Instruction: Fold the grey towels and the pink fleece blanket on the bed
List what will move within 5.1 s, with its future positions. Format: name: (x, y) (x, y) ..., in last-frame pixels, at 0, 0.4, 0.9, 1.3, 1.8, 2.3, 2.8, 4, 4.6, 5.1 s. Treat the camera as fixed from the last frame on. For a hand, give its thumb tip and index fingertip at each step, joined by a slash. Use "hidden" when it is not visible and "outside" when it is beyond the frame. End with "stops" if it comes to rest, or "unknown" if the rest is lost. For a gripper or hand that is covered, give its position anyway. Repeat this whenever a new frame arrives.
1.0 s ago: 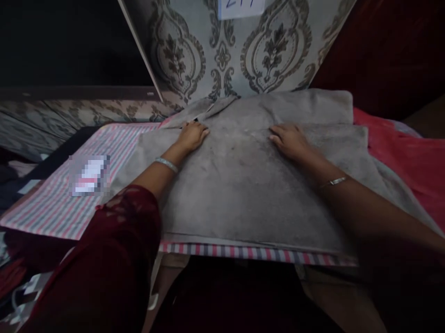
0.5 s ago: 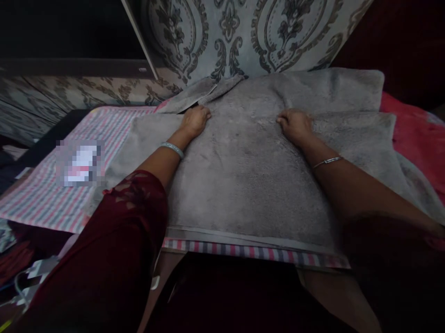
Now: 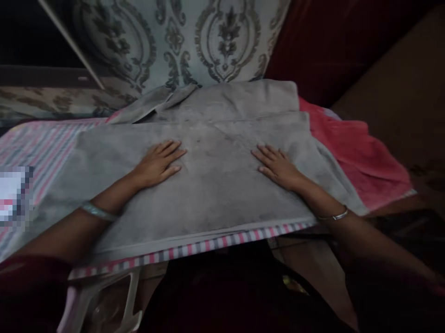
grey towel: (205, 176) (205, 176) (205, 176) (205, 176) (205, 176) (205, 176) (205, 176) (213, 183) (211, 192) (205, 181)
left hand: (180, 167)/(185, 151) (228, 217)/(240, 196) (258, 214)/(266, 204) (250, 215)/(264, 211) (261, 225)/(262, 219) (214, 226)/(224, 221) (196, 246)/(203, 235) (54, 261)/(70, 243) (38, 265)/(60, 247) (173, 214)/(173, 190)
right hand: (257, 168)/(251, 153) (297, 206)/(288, 189) (306, 209)/(297, 193) (328, 208)/(310, 195) (324, 213)/(316, 197) (309, 214)/(293, 201) (288, 217)/(277, 206) (191, 237)/(182, 234) (207, 228)/(200, 228) (259, 196)/(256, 176)

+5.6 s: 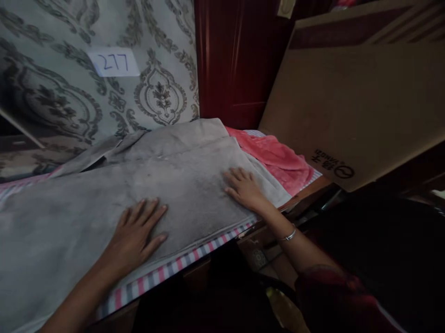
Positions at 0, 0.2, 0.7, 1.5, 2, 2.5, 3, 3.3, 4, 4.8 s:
grey towel: (143, 208) (143, 208) (143, 208) (151, 206) (152, 193) (151, 193) (150, 193) (148, 191) (148, 197) (166, 186)
left hand: (161, 235)/(163, 210) (163, 234)/(166, 210) (151, 213)/(150, 194) (178, 178)/(171, 165) (178, 179)/(172, 165) (178, 180)/(172, 166) (178, 178)/(172, 165) (178, 177)/(172, 165) (178, 175)/(171, 162) (210, 195)/(209, 190)
right hand: (224, 191)/(223, 175) (237, 189)/(237, 176) (222, 183)/(219, 169) (227, 142)/(227, 142) (229, 133)/(233, 137) unknown

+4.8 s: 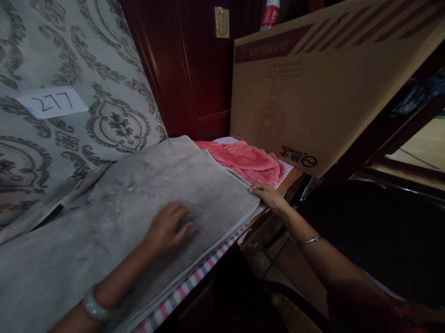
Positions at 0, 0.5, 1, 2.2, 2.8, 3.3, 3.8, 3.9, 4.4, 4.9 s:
grey towel: (129, 231) (133, 235) (134, 229) (115, 238) (122, 234) (128, 236) (119, 259) stops
left hand: (188, 222)/(188, 215) (215, 231)/(218, 235) (218, 240)/(222, 241) (224, 241)/(230, 213) (228, 236)/(234, 213) (228, 238)/(234, 215) (206, 212)/(214, 206) (169, 194)/(170, 184) (167, 200)/(163, 189) (126, 285)/(129, 254)
right hand: (246, 190)/(254, 195) (248, 197)/(249, 191) (251, 199)/(245, 186) (210, 161)/(212, 164) (200, 156)/(207, 159) (207, 160)/(209, 165) (201, 165)/(204, 156) (177, 188)/(176, 174) (208, 214)/(207, 198) (223, 218)/(218, 208)

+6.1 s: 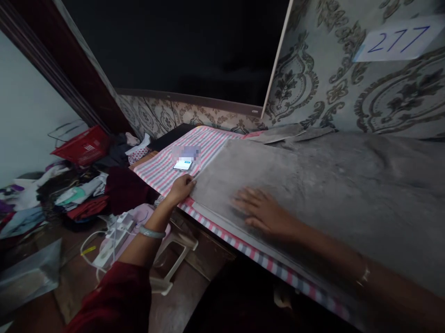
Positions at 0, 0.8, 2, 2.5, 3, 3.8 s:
grey towel: (334, 208) (315, 201) (303, 191) (314, 206) (397, 242) (407, 245)
left hand: (195, 181)/(195, 183) (201, 179)/(198, 183) (198, 183)/(193, 183) (208, 180)/(204, 181) (309, 264)/(330, 259) (346, 275)/(362, 267)
right hand: (241, 221)/(231, 202) (254, 146)/(251, 139) (226, 134)/(230, 136) (257, 114)/(257, 113) (357, 160)/(350, 161) (354, 177)/(365, 163)

